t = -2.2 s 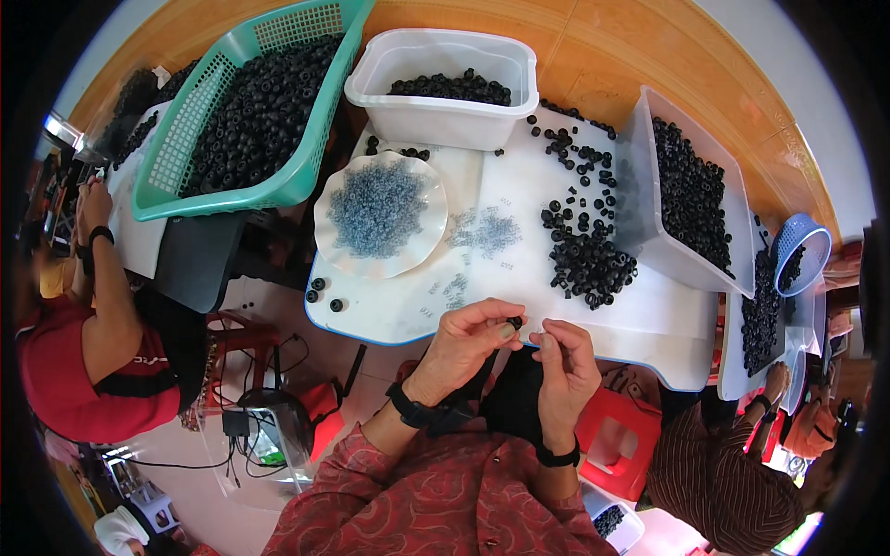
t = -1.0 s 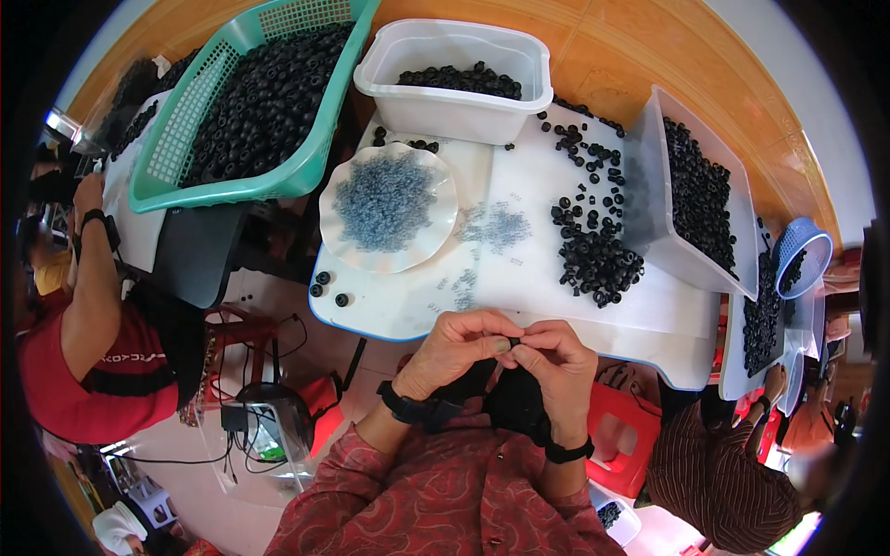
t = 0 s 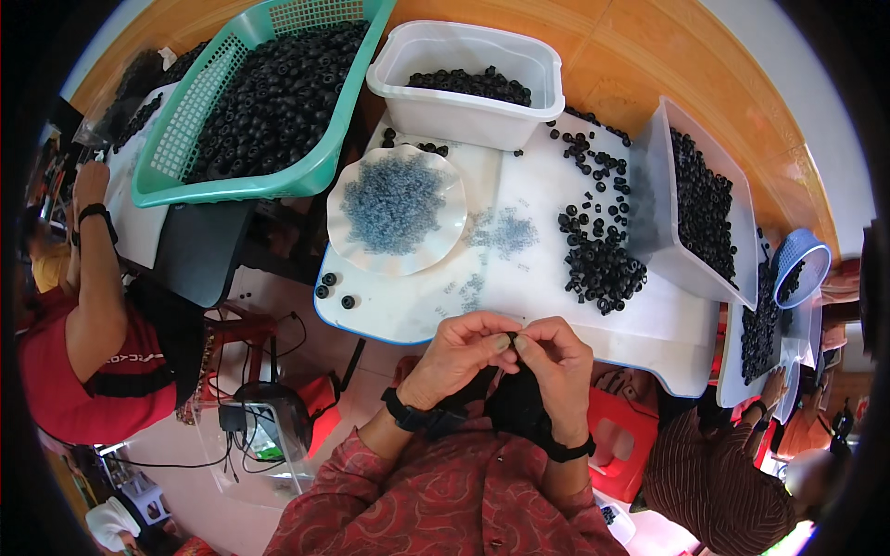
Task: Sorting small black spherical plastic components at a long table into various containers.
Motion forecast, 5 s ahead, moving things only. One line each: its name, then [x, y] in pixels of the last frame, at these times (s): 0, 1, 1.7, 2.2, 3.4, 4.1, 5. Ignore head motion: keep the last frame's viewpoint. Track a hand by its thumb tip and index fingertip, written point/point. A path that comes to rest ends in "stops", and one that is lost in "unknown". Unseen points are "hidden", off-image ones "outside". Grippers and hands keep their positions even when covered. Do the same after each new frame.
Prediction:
small black plastic insert: hidden hidden [579, 297] [544, 321] [542, 323] [536, 331] [529, 335]
right hand: [525, 338]/[527, 336] [559, 309]/[563, 301] [580, 306]/[589, 300] [547, 330]/[550, 322] [544, 329]/[548, 309] [534, 339]/[536, 327] [529, 344]/[531, 329]

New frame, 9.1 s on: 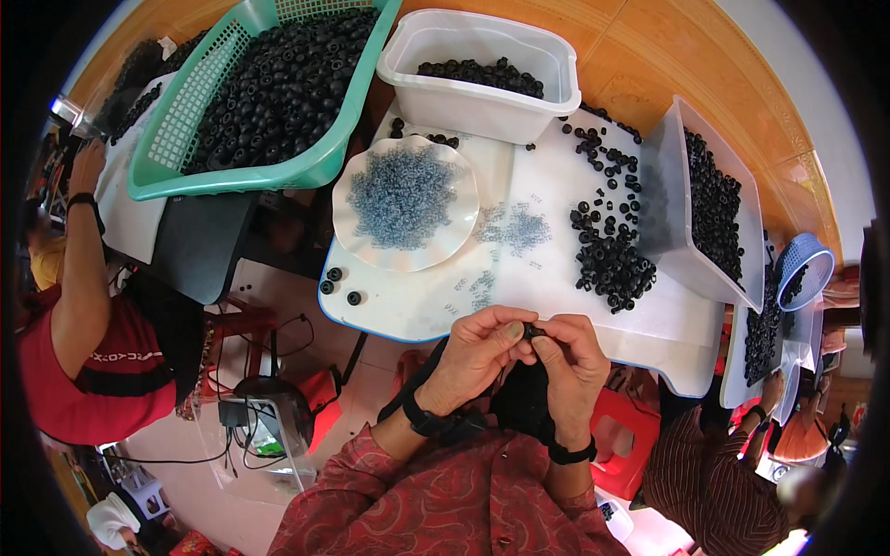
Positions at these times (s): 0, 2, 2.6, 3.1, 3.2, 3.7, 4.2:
left hand: [513, 326]/[531, 313] [504, 323]/[523, 315] [509, 331]/[526, 317] [510, 333]/[526, 321] [510, 336]/[526, 323] [508, 343]/[523, 330] [510, 346]/[520, 332]
right hand: [539, 339]/[542, 327] [532, 339]/[535, 328] [534, 341]/[538, 328] [537, 342]/[541, 331] [536, 344]/[540, 333] [533, 350]/[535, 340] [520, 354]/[524, 344]

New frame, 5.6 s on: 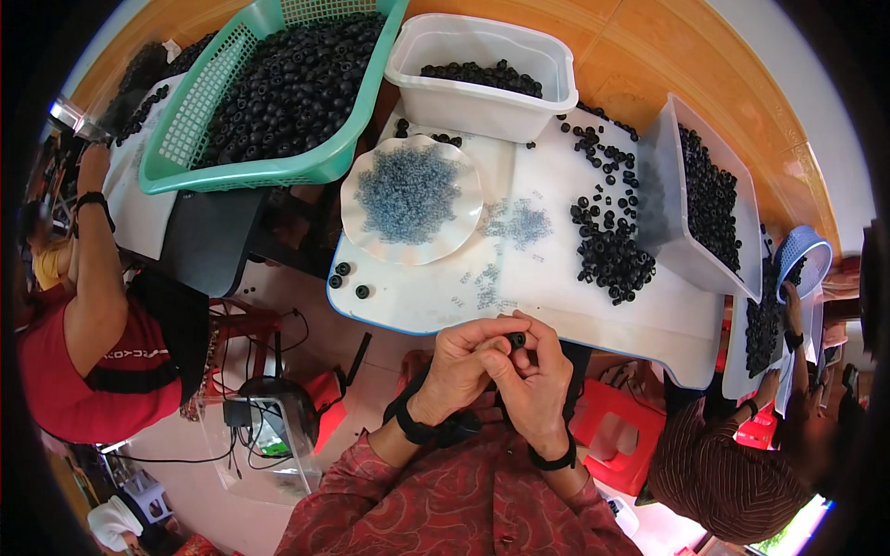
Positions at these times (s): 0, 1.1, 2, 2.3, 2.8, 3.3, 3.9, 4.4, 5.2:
left hand: [506, 350]/[520, 321] [507, 341]/[528, 318] [544, 313]/[550, 316] [550, 221]/[551, 234] [530, 74]/[533, 90] [528, 266]/[528, 255] [527, 255]/[523, 251] stops
right hand: [488, 352]/[518, 315] [487, 357]/[531, 308] [558, 328]/[561, 318] [574, 312]/[578, 307] [571, 309]/[575, 305] [569, 310]/[573, 306] stops

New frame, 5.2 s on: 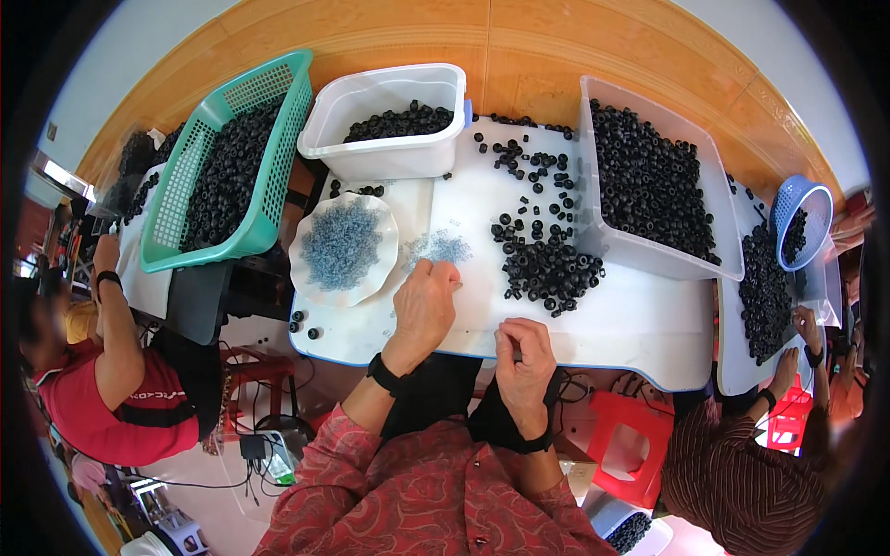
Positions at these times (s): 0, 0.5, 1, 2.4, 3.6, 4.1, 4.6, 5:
left hand: [455, 283]/[453, 278] [454, 281]/[453, 276] [455, 295]/[456, 290] [504, 283]/[503, 272] [463, 326]/[479, 310] [461, 334]/[476, 315] [466, 339]/[479, 323] [465, 341]/[477, 325]
right hand: [504, 334]/[507, 327] [505, 334]/[507, 327] [504, 334]/[506, 326] [506, 334]/[511, 330] [510, 336]/[515, 331] [512, 340]/[516, 334] [495, 347]/[496, 337] [489, 350]/[490, 342]

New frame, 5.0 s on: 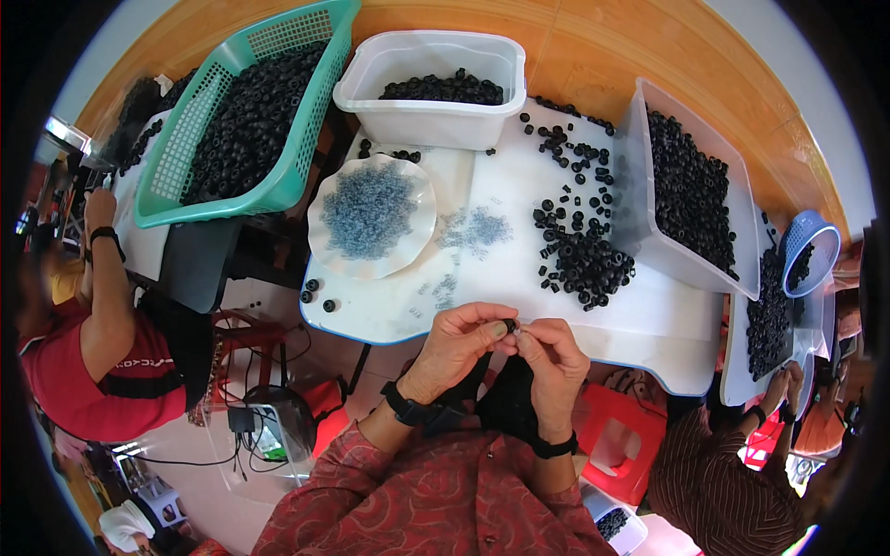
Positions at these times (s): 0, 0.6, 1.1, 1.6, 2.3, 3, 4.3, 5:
black round plastic shell: [509, 325] [506, 342] [497, 326] [474, 334] [482, 334] [490, 331] [507, 332] [504, 333]
small black plastic insert: hidden hidden hidden hidden hidden [547, 305] [527, 324] [518, 326]
left hand: [499, 327]/[513, 311] [498, 342]/[510, 333] [484, 323]/[502, 315] [459, 330]/[478, 319] [470, 328]/[487, 321] [477, 327]/[493, 318] [492, 327]/[511, 317] [489, 329]/[509, 319]
right hand: [523, 339]/[525, 330] [513, 345]/[519, 344] [538, 319]/[541, 317] [557, 305]/[562, 301] [564, 301]/[567, 295] [551, 313]/[557, 307] [531, 328]/[534, 318] [520, 333]/[520, 316]

